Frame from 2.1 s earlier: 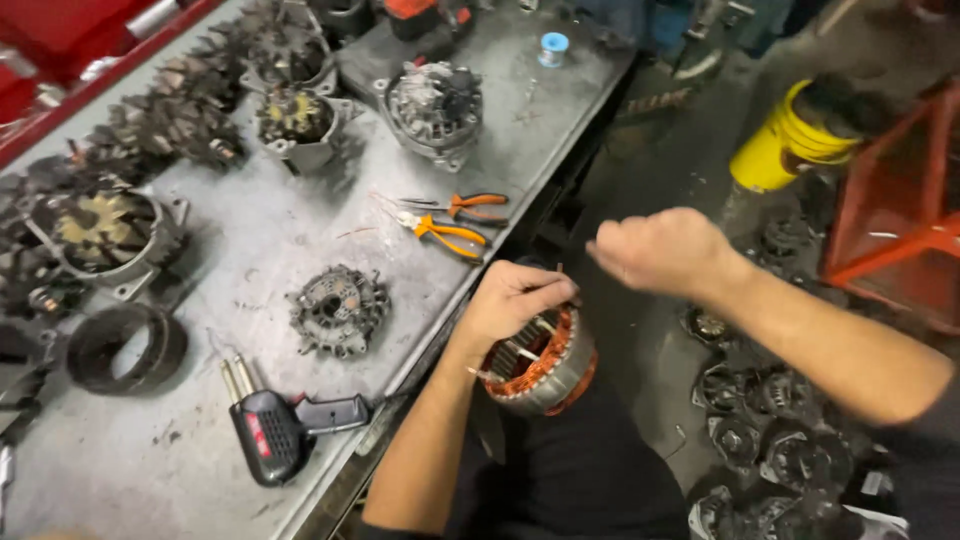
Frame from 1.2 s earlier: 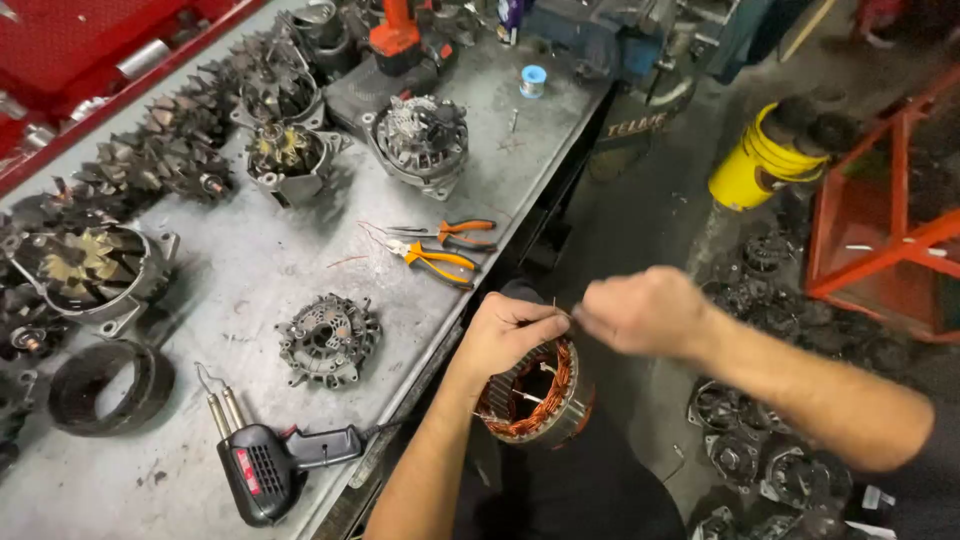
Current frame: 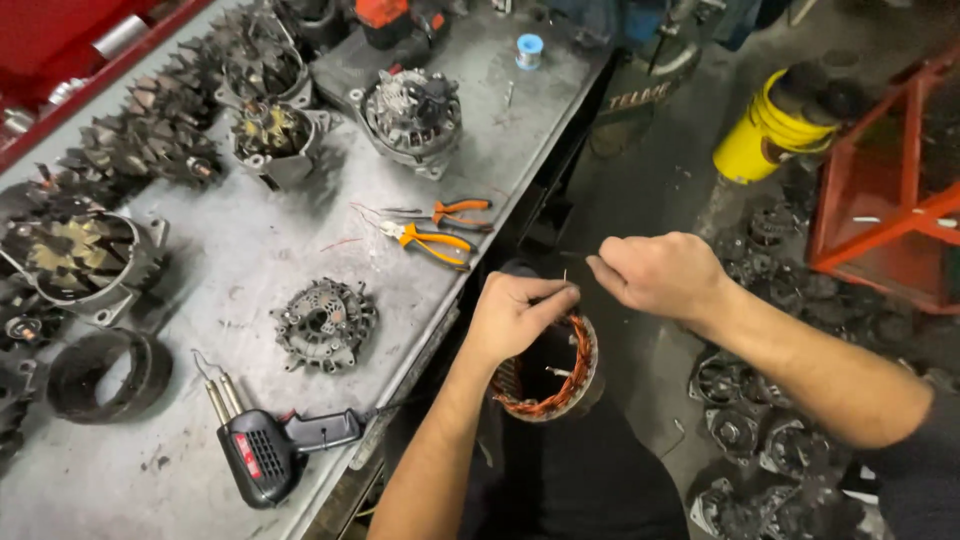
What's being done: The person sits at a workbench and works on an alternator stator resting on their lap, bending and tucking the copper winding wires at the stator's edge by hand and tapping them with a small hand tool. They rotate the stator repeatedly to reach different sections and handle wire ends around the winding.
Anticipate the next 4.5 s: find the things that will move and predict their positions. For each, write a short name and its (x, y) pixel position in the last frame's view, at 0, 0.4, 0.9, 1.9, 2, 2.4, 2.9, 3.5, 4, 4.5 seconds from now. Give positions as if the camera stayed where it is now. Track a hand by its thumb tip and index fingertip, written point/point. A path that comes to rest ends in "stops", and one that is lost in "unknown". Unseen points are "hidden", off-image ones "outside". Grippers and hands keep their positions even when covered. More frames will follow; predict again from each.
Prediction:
copper-wound alternator stator: (546, 370) (545, 369) (555, 372) (540, 359) (534, 355) (527, 361) (520, 368) (521, 363) (528, 370) (522, 372)
small dark-handled scraper knife: (582, 256) (582, 285) (581, 287) (575, 277) hidden hidden hidden hidden (585, 404) (588, 389)
left hand: (569, 297)/(572, 287) (572, 304)/(573, 293) (577, 300)/(581, 293) (562, 289)/(564, 283) (557, 289)/(561, 284) (557, 292)/(559, 290) (540, 292)/(540, 289) (521, 297)/(528, 269) (515, 288)/(524, 250) (539, 394)/(503, 338)
right hand: (589, 271)/(621, 272) (592, 288)/(624, 285) (591, 286)/(622, 286) (578, 270)/(612, 277) (579, 257)/(613, 264) (572, 254)/(600, 258) (573, 252)/(599, 256) (536, 338)/(578, 339) (573, 361)/(587, 382) (560, 363)/(559, 351)

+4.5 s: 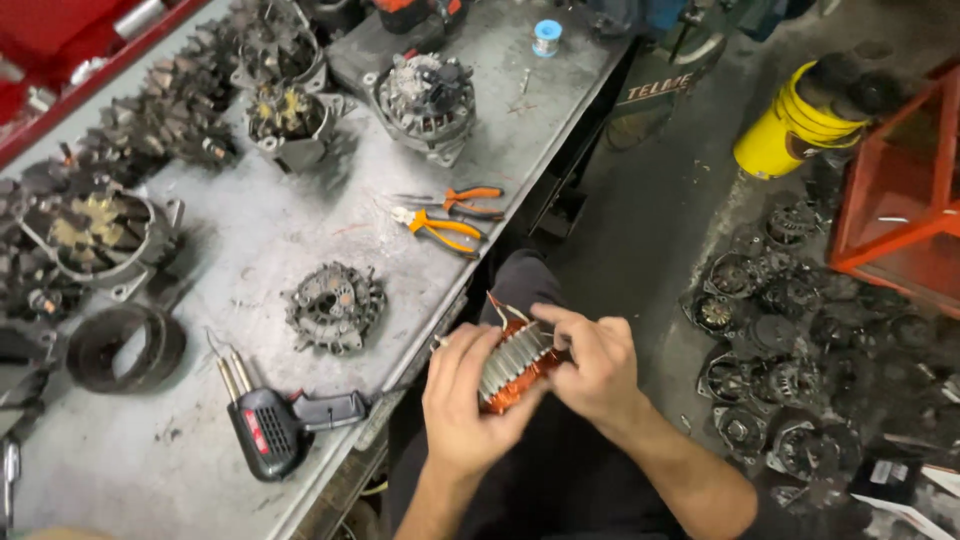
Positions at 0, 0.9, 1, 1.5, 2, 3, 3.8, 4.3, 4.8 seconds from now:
copper-wound alternator stator: (519, 366) (533, 317) (534, 321) (539, 327) (537, 326) (533, 332) (546, 335) (544, 330) (546, 326)
small dark-handled scraper knife: (585, 384) (589, 359) (613, 303) hidden hidden hidden hidden hidden hidden
left hand: (536, 388)/(499, 332) (557, 302)/(556, 286) (572, 304)/(568, 286) (581, 306)/(581, 302) (589, 304)/(589, 300) (589, 307)/(588, 307) (598, 308)/(598, 303) (593, 302)/(598, 295) (592, 302)/(595, 298)
right hand: (558, 357)/(557, 345) (603, 358)/(583, 348) (624, 322)/(596, 308) (612, 286)/(639, 290) (621, 277)/(665, 284) (632, 277)/(673, 283) (626, 303)/(671, 314) (624, 296)/(672, 312) (621, 302)/(666, 320)

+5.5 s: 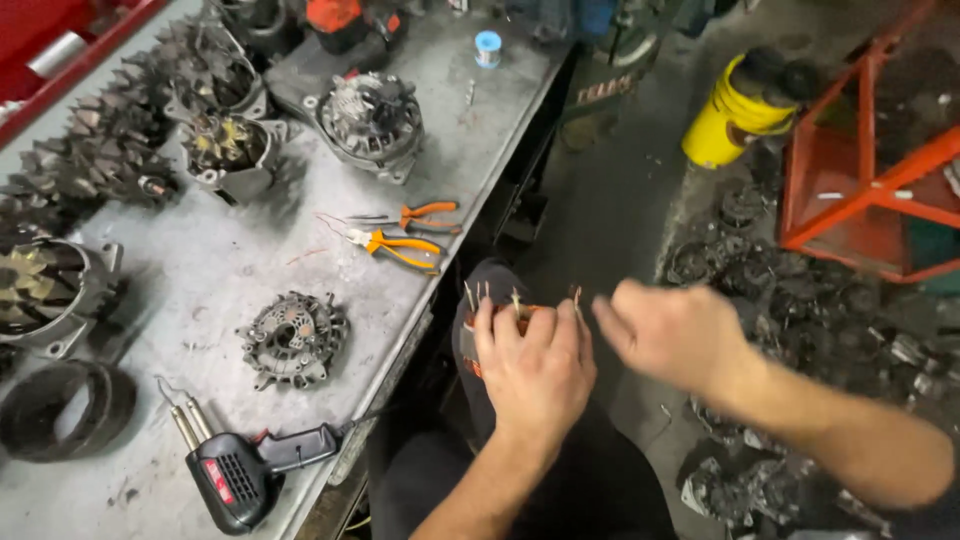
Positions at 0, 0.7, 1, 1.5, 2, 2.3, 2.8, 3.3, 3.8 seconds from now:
small dark-handled scraper knife: hidden hidden hidden hidden hidden (614, 264) (590, 285) (627, 296) (610, 297)
left hand: (572, 305)/(572, 298) (581, 308)/(577, 300) (578, 308)/(576, 300) (574, 311)/(574, 303) (575, 309)/(574, 302) (569, 313)/(569, 304) (561, 335)/(556, 288) (563, 331)/(561, 285) (556, 310)/(556, 290)
right hand: (597, 298)/(646, 313) (614, 291)/(660, 306) (605, 294)/(652, 310) (598, 315)/(649, 320) (597, 299)/(646, 315) (600, 276)/(629, 295) (562, 314)/(566, 289) (585, 297)/(592, 280) (619, 298)/(604, 296)

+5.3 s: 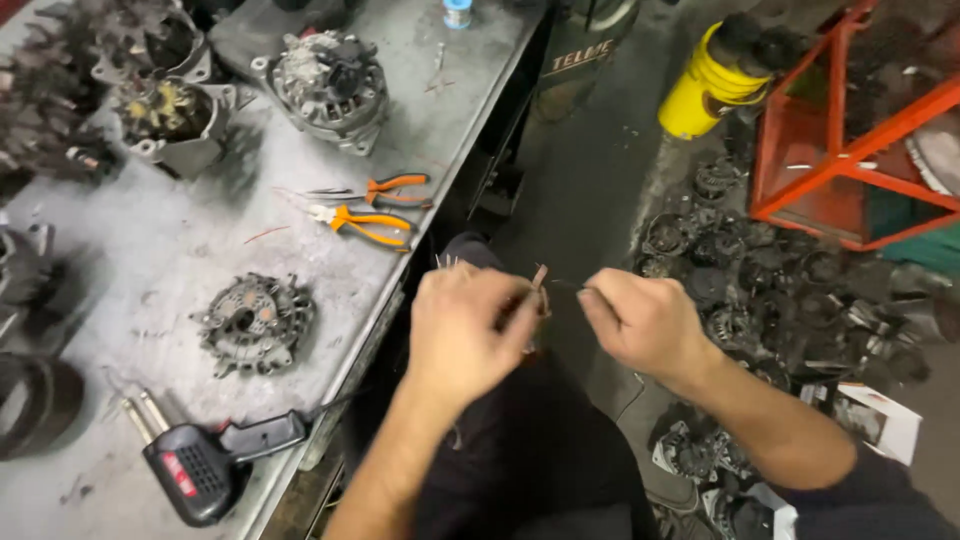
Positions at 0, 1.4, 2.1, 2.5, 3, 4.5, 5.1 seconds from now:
copper-wound alternator stator: (507, 312) (422, 318) (422, 318) (433, 322) (432, 318) (447, 304) (450, 298)
small dark-handled scraper knife: (582, 287) (473, 234) (470, 221) (482, 245) (482, 249) hidden hidden
left hand: (536, 312)/(530, 301) (418, 257)/(421, 249) (449, 273)/(445, 265) (464, 279)/(464, 268) (462, 278)/(462, 268) (504, 277)/(507, 267) (514, 275)/(515, 265)
right hand: (582, 295)/(603, 308) (490, 234)/(474, 236) (474, 243)/(492, 245) (480, 256)/(492, 255) (490, 258)/(502, 259) (539, 257)/(553, 254) (551, 257)/(568, 251)

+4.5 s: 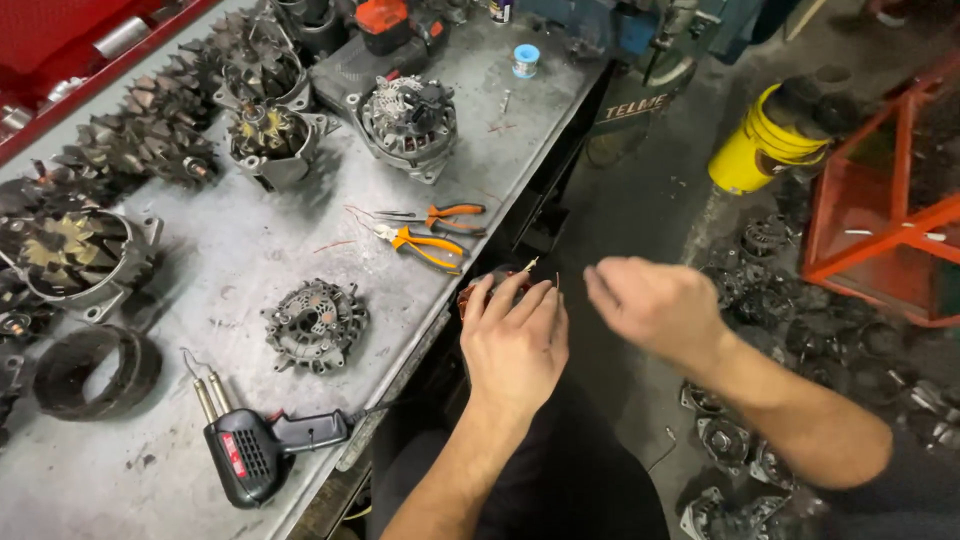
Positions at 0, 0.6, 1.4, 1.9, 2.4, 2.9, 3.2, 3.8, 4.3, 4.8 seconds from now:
copper-wound alternator stator: (502, 312) (506, 307) (509, 313) (509, 314) (514, 313) (514, 311) (508, 313) (503, 315) (508, 328) (465, 307)
small dark-handled scraper knife: hidden hidden hidden hidden hidden hidden hidden hidden (638, 282) (565, 301)
left hand: (558, 293)/(562, 284) (568, 292)/(570, 283) (580, 297)/(583, 291) (581, 298)/(582, 294) (584, 294)/(583, 289) (584, 294)/(583, 289) (581, 296)/(580, 290) (577, 294)/(576, 290) (535, 290)/(534, 266) (438, 256)/(451, 240)
right hand: (592, 278)/(606, 276) (603, 279)/(620, 275) (615, 298)/(631, 295) (611, 300)/(626, 296) (613, 292)/(632, 293) (612, 295)/(625, 293) (613, 289)/(628, 285) (634, 277)/(647, 275) (636, 287)/(645, 284) (541, 334)/(552, 313)

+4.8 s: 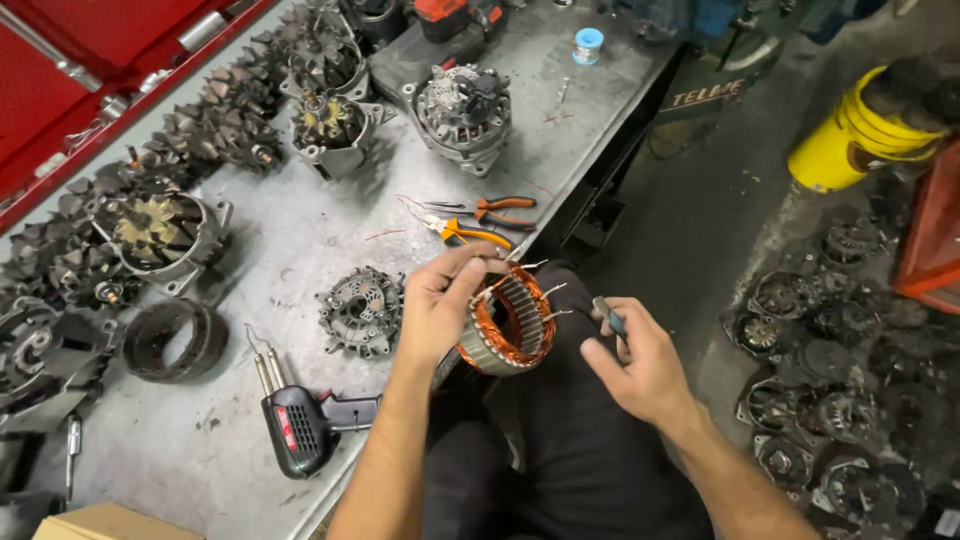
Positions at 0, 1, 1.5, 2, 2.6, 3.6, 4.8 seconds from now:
copper-wound alternator stator: (506, 320) (567, 343) (557, 375) (572, 386) (598, 395) (608, 406) (588, 414)
small dark-handled scraper knife: (610, 318) (708, 364) (666, 371) (666, 295) (627, 304) hidden (696, 314)
left hand: (481, 266)/(495, 250) (523, 291)/(537, 275) (546, 316)/(558, 308) (563, 350)/(574, 312) (592, 326)/(586, 330) (596, 331)/(588, 336) (582, 370)/(570, 349)
right hand: (583, 350)/(596, 329) (647, 379)/(673, 329) (639, 439)/(656, 395) (676, 307)/(656, 309) (639, 316)/(631, 306) (626, 330)/(648, 332) (695, 313)/(705, 316)

